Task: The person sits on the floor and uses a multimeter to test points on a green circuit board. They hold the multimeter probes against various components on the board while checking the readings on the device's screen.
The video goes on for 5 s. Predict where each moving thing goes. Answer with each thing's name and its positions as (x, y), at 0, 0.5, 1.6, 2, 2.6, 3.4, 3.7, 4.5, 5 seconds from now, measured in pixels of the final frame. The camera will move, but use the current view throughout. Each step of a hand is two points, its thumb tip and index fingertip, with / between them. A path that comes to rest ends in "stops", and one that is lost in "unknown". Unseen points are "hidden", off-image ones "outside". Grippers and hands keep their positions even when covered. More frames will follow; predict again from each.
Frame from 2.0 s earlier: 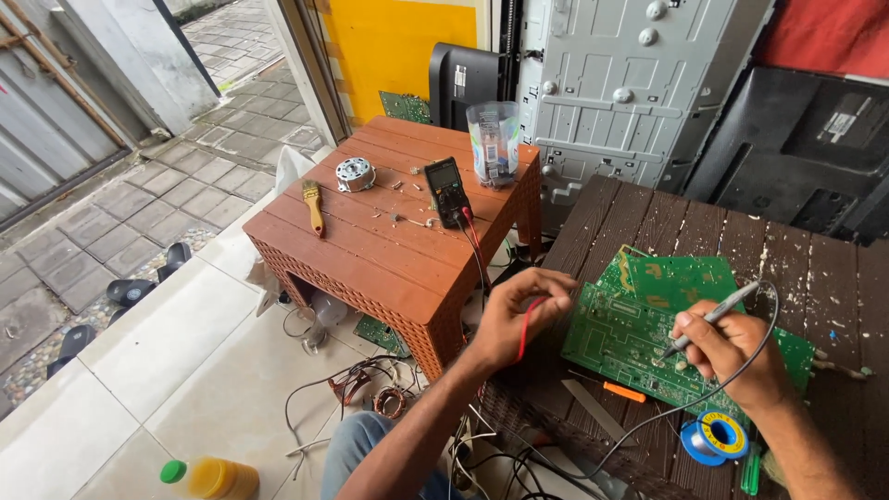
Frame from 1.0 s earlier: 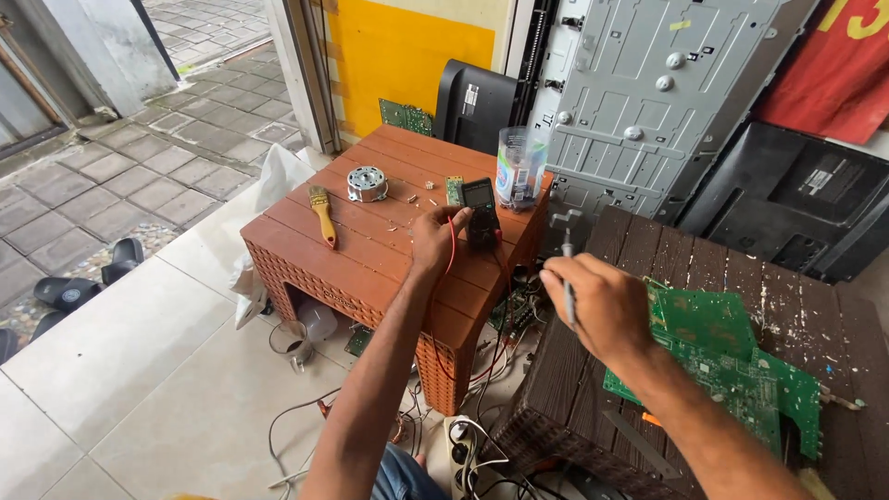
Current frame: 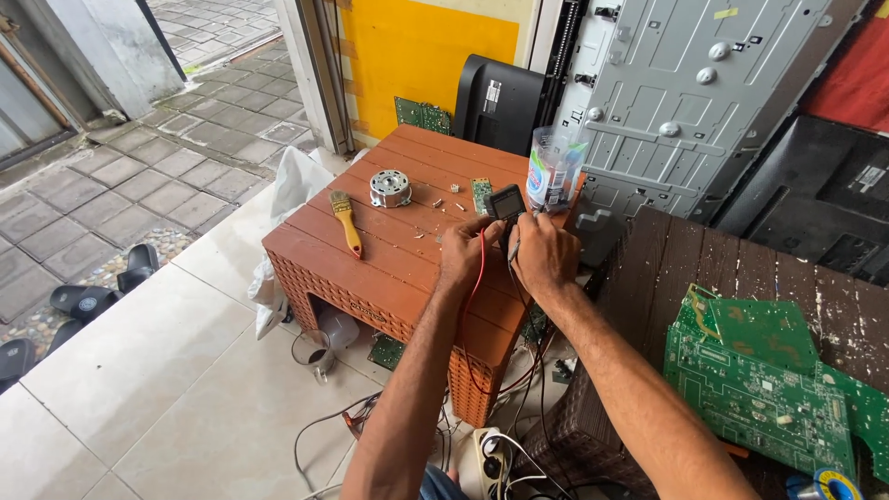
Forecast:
test probe with red lead: (482, 235) (481, 233) (525, 277) (698, 370) (702, 371) (692, 374) (692, 375) (686, 372) (696, 377)
gray test probe with black lead: (518, 243) (521, 247) (886, 379) (839, 358) (836, 366) (839, 360) (829, 364) (810, 356) (813, 355)
left hand: (502, 222)/(500, 220) (505, 223)/(503, 222) (548, 250)/(552, 231) (730, 366)/(724, 347) (737, 380)/(727, 372) (730, 381)/(719, 371) (725, 383)/(712, 373) (718, 380)/(706, 369) (731, 385)/(719, 376)
right hand: (516, 228)/(523, 236) (517, 232)/(522, 235) (843, 364)/(841, 344) (793, 358)/(782, 346) (801, 360)/(790, 365) (807, 356)/(791, 366) (792, 357)/(788, 374) (778, 352)/(770, 369) (781, 351)/(772, 367)

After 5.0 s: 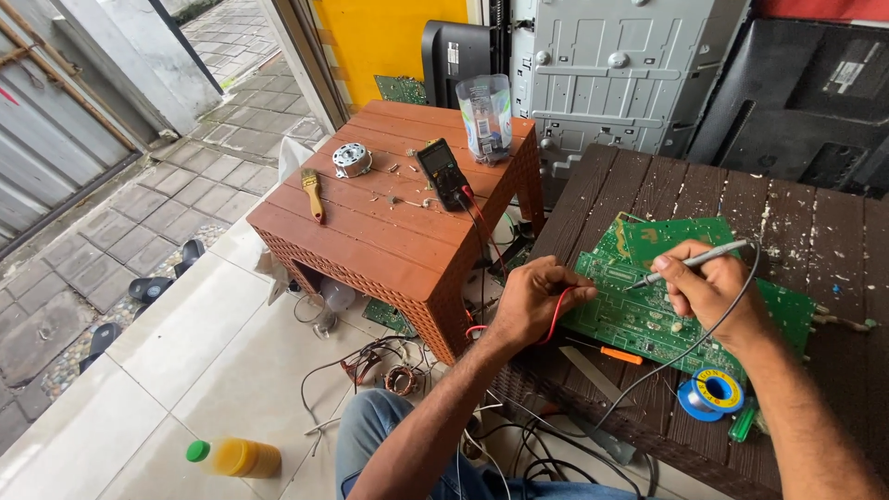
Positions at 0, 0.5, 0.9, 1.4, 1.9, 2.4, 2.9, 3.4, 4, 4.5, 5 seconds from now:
test probe with red lead: (568, 290) (572, 304) (575, 307) (575, 306) (473, 271) (386, 187) (405, 181) (406, 182) (404, 182) (408, 183) (373, 182)
gray test probe with black lead: (690, 262) (691, 265) (693, 264) (691, 265) (717, 258) (459, 192) (449, 190) (449, 189) (450, 190) (450, 190) (476, 178)
left hand: (595, 294)/(591, 288) (603, 310)/(597, 305) (604, 316)/(603, 306) (602, 315)/(597, 306) (491, 247)/(512, 240) (391, 163)/(393, 163) (414, 162)/(411, 155) (414, 164)/(413, 157) (415, 165)/(413, 155) (415, 165)/(412, 155) (367, 157)/(370, 147)
right hand: (660, 262)/(657, 279) (655, 259)/(662, 285) (660, 266)/(657, 283) (661, 266)/(655, 281) (681, 253)/(658, 245) (441, 197)/(446, 192) (439, 188)/(443, 179) (441, 185)/(442, 178) (444, 184)/(441, 176) (444, 186)/(440, 177) (454, 176)/(453, 166)

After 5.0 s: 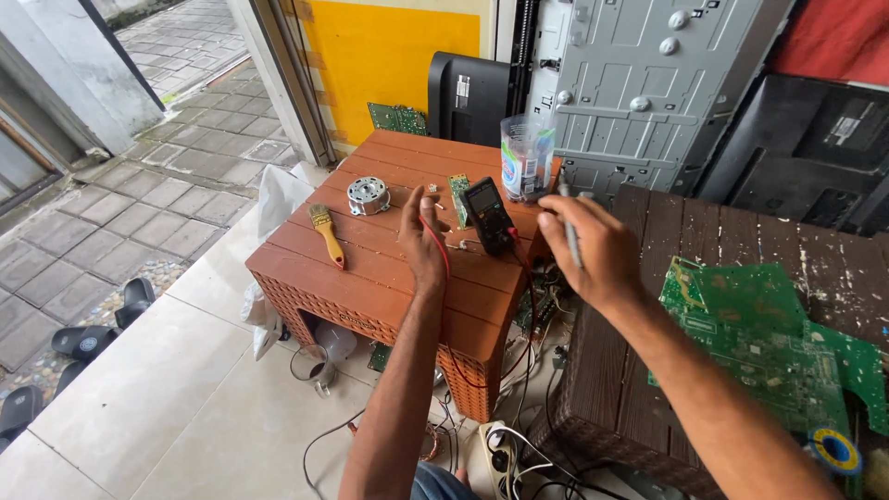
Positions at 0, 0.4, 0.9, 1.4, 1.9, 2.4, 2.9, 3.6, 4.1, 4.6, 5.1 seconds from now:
test probe with red lead: (426, 225) (448, 256) (458, 254) (453, 252) (456, 251) (467, 283) (678, 331) (676, 334) (658, 333) (656, 333) (664, 323)
gray test probe with black lead: (569, 226) (806, 340) (653, 305) (545, 263) (527, 238) (804, 318) (838, 334) (805, 332) (798, 331) (809, 334) (800, 333)
left hand: (426, 198)/(422, 186) (457, 236)/(465, 224) (467, 235)/(467, 226) (462, 235)/(464, 225) (465, 234)/(467, 224) (474, 263)/(474, 249) (715, 329)/(707, 323) (709, 332)/(701, 326) (688, 329)/(681, 309) (691, 331)/(675, 318) (690, 324)/(683, 312)
right hand: (544, 224)/(539, 213) (765, 325)/(749, 303) (629, 284)/(618, 275) (529, 261)/(528, 251) (512, 240)/(513, 233) (766, 300)/(784, 288) (815, 322)/(796, 332) (769, 324)/(760, 338) (769, 326)/(763, 335) (779, 325)/(772, 348) (771, 329)/(768, 339)

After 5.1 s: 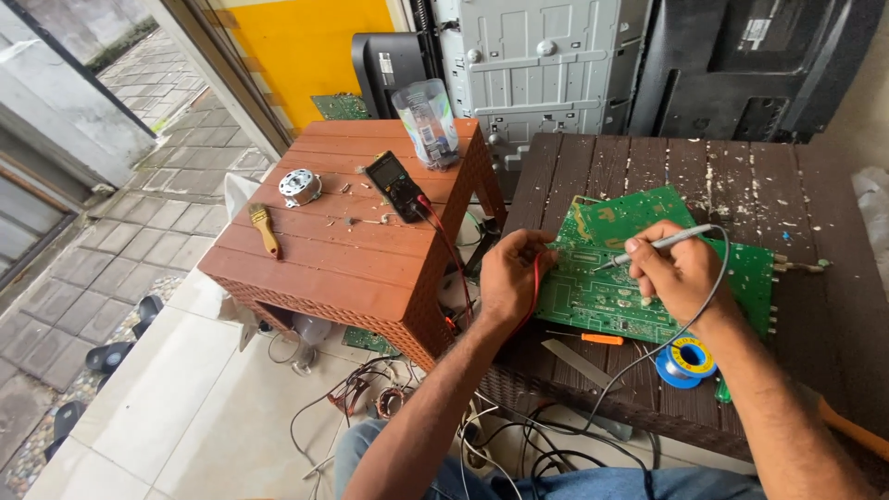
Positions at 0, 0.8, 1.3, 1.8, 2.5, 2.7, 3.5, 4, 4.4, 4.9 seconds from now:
test probe with red lead: (536, 257) (535, 259) (555, 266) (557, 264) (564, 264) (565, 263) (573, 357) (592, 460) (576, 497) (567, 493)
gray test probe with black lead: (656, 246) (658, 246) (663, 246) (662, 245) (663, 245) (663, 245) (688, 345) (705, 412) outside outside
left hand: (559, 254)/(552, 244) (555, 256)/(550, 242) (580, 268)/(570, 263) (582, 272)/(580, 253) (590, 268)/(585, 255) (591, 269)/(586, 256) (603, 350)/(591, 339) (622, 476)/(621, 451) outside outside

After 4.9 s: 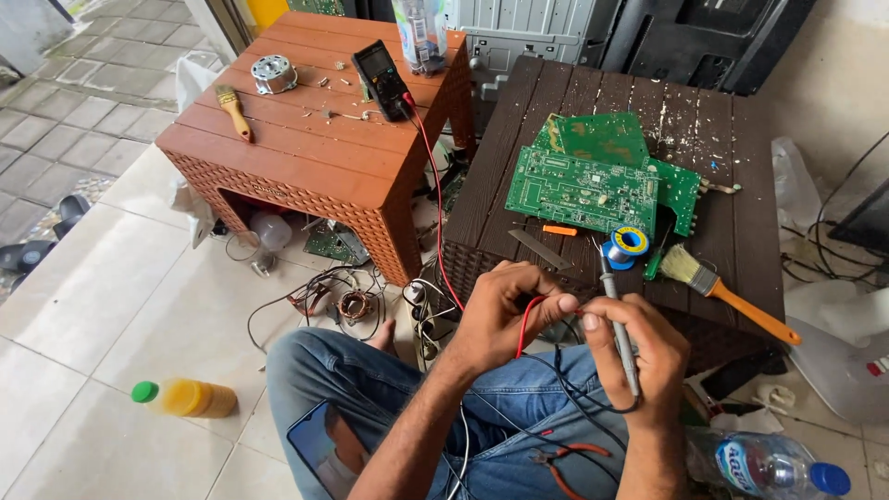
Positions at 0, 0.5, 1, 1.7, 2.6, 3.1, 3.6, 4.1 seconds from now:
test probe with red lead: (536, 301) (539, 302) (535, 312) (499, 236) (526, 190) (527, 190) (529, 194) (530, 200)
gray test probe with black lead: (620, 331) (607, 320) (612, 328) (653, 285) (637, 150) (630, 155) stops
left hand: (575, 303)/(559, 309) (573, 311)/(558, 307) (571, 317)/(557, 320) (523, 228)/(502, 243) (548, 184)/(537, 188) stops
right hand: (595, 317)/(589, 313) (580, 316)/(581, 311) (588, 321)/(587, 332) (636, 292)/(626, 279) (615, 136)/(610, 165) (608, 143)/(607, 174) stops

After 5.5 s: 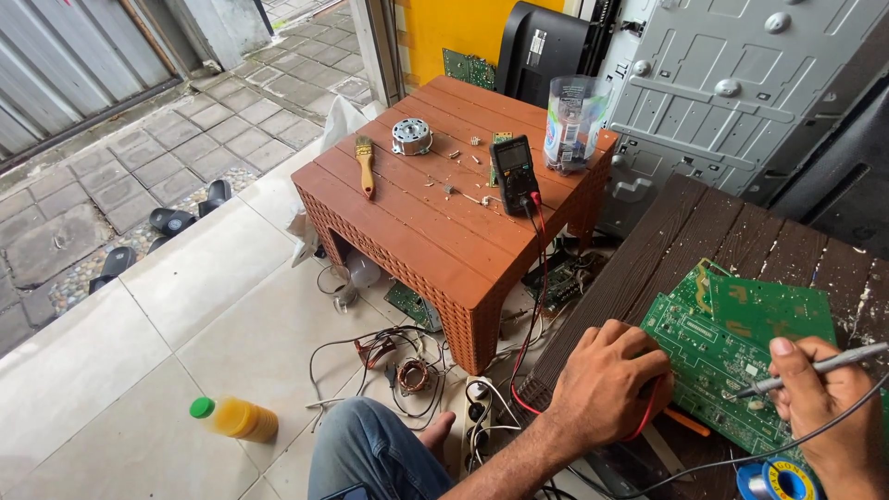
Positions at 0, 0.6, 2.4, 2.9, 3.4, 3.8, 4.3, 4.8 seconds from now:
test probe with red lead: (653, 386) (645, 384) (661, 391) (661, 389) (663, 385) (664, 385) (668, 381) (669, 379)
gray test probe with black lead: (813, 369) (833, 375) hidden hidden (769, 381) (825, 369) stops
left hand: (674, 377)/(663, 375) (668, 373)/(652, 374) (673, 382)/(666, 377) (669, 373)/(664, 376) (675, 378)/(667, 373) (690, 380)/(674, 376) (696, 373)/(679, 372) (693, 372)/(677, 370)
right hand: (777, 345)/(773, 381) (799, 346)/(789, 372) unknown

